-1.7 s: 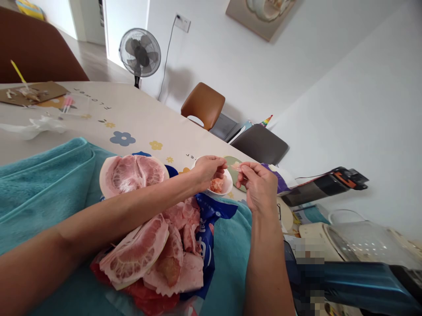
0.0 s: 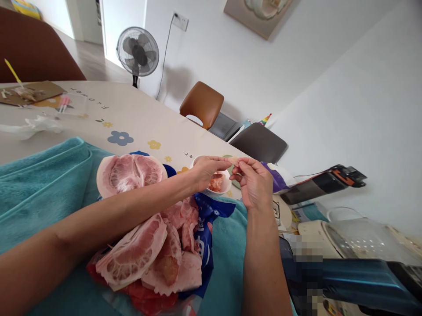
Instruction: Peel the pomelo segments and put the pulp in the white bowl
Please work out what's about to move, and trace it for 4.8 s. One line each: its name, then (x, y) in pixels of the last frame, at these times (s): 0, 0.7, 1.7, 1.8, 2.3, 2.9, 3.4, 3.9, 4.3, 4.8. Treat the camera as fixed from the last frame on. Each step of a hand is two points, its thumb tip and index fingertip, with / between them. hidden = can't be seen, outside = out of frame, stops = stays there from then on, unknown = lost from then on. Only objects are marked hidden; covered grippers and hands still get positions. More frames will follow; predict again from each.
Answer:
left hand: (236, 164)/(233, 164) (239, 161)/(239, 161) (236, 160)/(230, 164) (234, 162)/(233, 158) (228, 164)/(230, 165) (226, 165)/(229, 167) (228, 170)/(237, 157) (233, 166)/(238, 167) (237, 159)/(235, 166) (239, 164)/(241, 169)
right hand: (238, 162)/(239, 161) (238, 159)/(238, 161) (234, 159)/(232, 159) (232, 160)/(232, 160) (230, 163)/(233, 161) (230, 169)/(234, 167) (240, 162)/(240, 164) (239, 159)/(239, 166) (246, 160)/(247, 158) (240, 164)/(240, 162)

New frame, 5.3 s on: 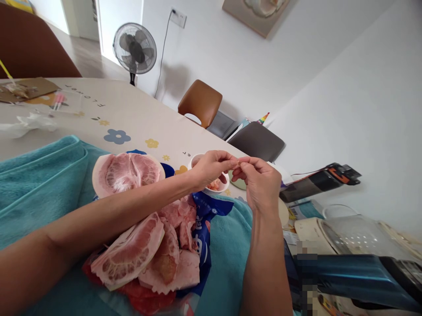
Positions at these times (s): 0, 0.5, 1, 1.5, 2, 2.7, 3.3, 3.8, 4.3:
small piece of pomelo pulp and membrane: (238, 162) (238, 164) (233, 160) (234, 162) (236, 165) (230, 164) (229, 160) stops
left hand: (238, 163)/(237, 169) (238, 163)/(238, 166) (232, 157)/(232, 161) (232, 161)/(235, 165) (233, 165)/(236, 168) (229, 164)/(230, 167) (226, 160)/(227, 159) stops
right hand: (241, 164)/(239, 161) (241, 160)/(242, 162) (236, 159)/(234, 159) (233, 164)/(233, 162) (239, 162)/(235, 164) (233, 164)/(230, 162) (232, 161)/(230, 159) (230, 163)/(227, 155) (231, 160)/(225, 159)

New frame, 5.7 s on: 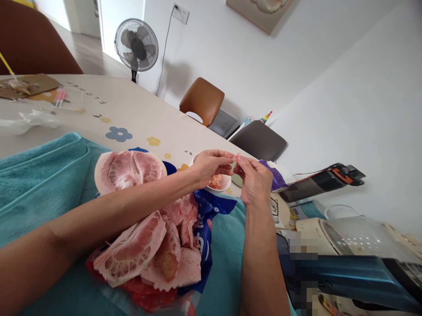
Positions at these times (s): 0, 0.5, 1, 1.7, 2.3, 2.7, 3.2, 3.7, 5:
small piece of pomelo pulp and membrane: (235, 159) (239, 160) (236, 158) (235, 158) (244, 162) (246, 169) (260, 204) (211, 222) hidden
left hand: (236, 159)/(234, 158) (228, 157)/(229, 159) (234, 156)/(234, 155) (236, 157)/(234, 161) (247, 162)/(246, 165) (245, 166)/(246, 170) (211, 147)/(209, 150) (85, 135)/(76, 136) (109, 168)/(113, 164)
right hand: (237, 155)/(236, 157) (242, 155)/(242, 155) (237, 158)/(239, 153) (236, 158)/(237, 156) (242, 161)/(244, 161) (249, 170)/(251, 170) (269, 199)/(268, 201) (215, 222)/(211, 224) (236, 247)/(209, 229)

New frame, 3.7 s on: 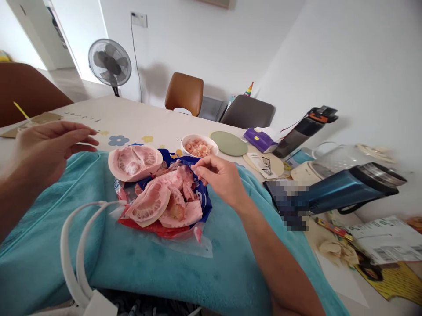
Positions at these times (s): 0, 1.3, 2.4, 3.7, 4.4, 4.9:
black smartphone: (284, 205) (284, 205) (284, 205) (280, 200) (294, 182) (288, 179)
left hand: (98, 131)/(93, 133) (119, 156)/(120, 154) (200, 144)/(214, 143) (157, 164)/(172, 160) (159, 164)/(173, 161) (157, 163)/(167, 162)
right hand: (197, 168)/(195, 169) (207, 171)/(193, 171) (233, 126)/(216, 131) (276, 206)/(292, 206) (274, 194)/(328, 186) (265, 191)/(324, 179)

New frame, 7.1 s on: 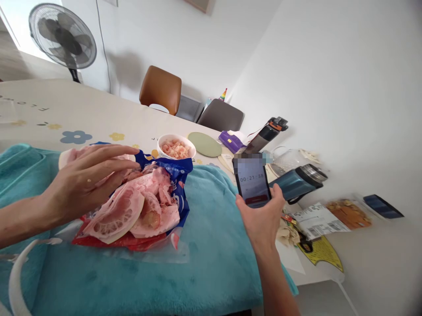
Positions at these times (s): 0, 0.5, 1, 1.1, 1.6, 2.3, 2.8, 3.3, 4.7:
black smartphone: (253, 182) (256, 201) stops
pink pomelo segment with exposed pulp: (151, 212) (151, 212) (151, 212) (151, 212) (146, 209) (153, 190) (167, 177) (150, 164) (152, 156)
left hand: (125, 168)/(138, 167) (127, 173)/(139, 170) (131, 180)/(146, 178) (132, 184)/(147, 183) (141, 200)/(142, 207) (142, 188)/(152, 183) unknown
right hand: (238, 194)/(274, 183) (249, 206)/(271, 202) (251, 201)/(269, 199) (252, 198)/(267, 196) (147, 208)/(156, 200) (165, 199)/(161, 187) (177, 165)/(170, 171) (173, 161)/(158, 168) (183, 139)/(179, 141)

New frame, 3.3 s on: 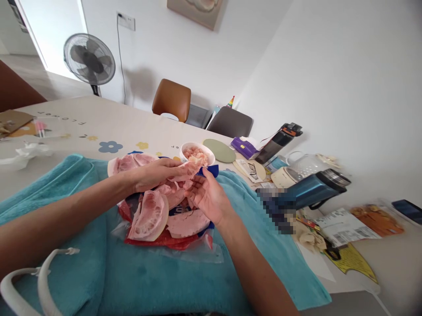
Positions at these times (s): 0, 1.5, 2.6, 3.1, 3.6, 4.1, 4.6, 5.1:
pink pomelo segment with exposed pulp: (186, 171) (186, 164) (179, 155) (179, 154) (179, 153) (179, 155) (179, 155) (182, 149)
left hand: (194, 171)/(191, 178) (189, 164)/(189, 172) (184, 152)/(184, 160) unknown
right hand: (202, 169)/(191, 174) (205, 147)/(202, 149) (204, 149)/(201, 149) (216, 146)/(213, 143) (211, 153)/(207, 149) (209, 151)/(206, 151) (207, 138)/(203, 140) (193, 146)/(187, 141)

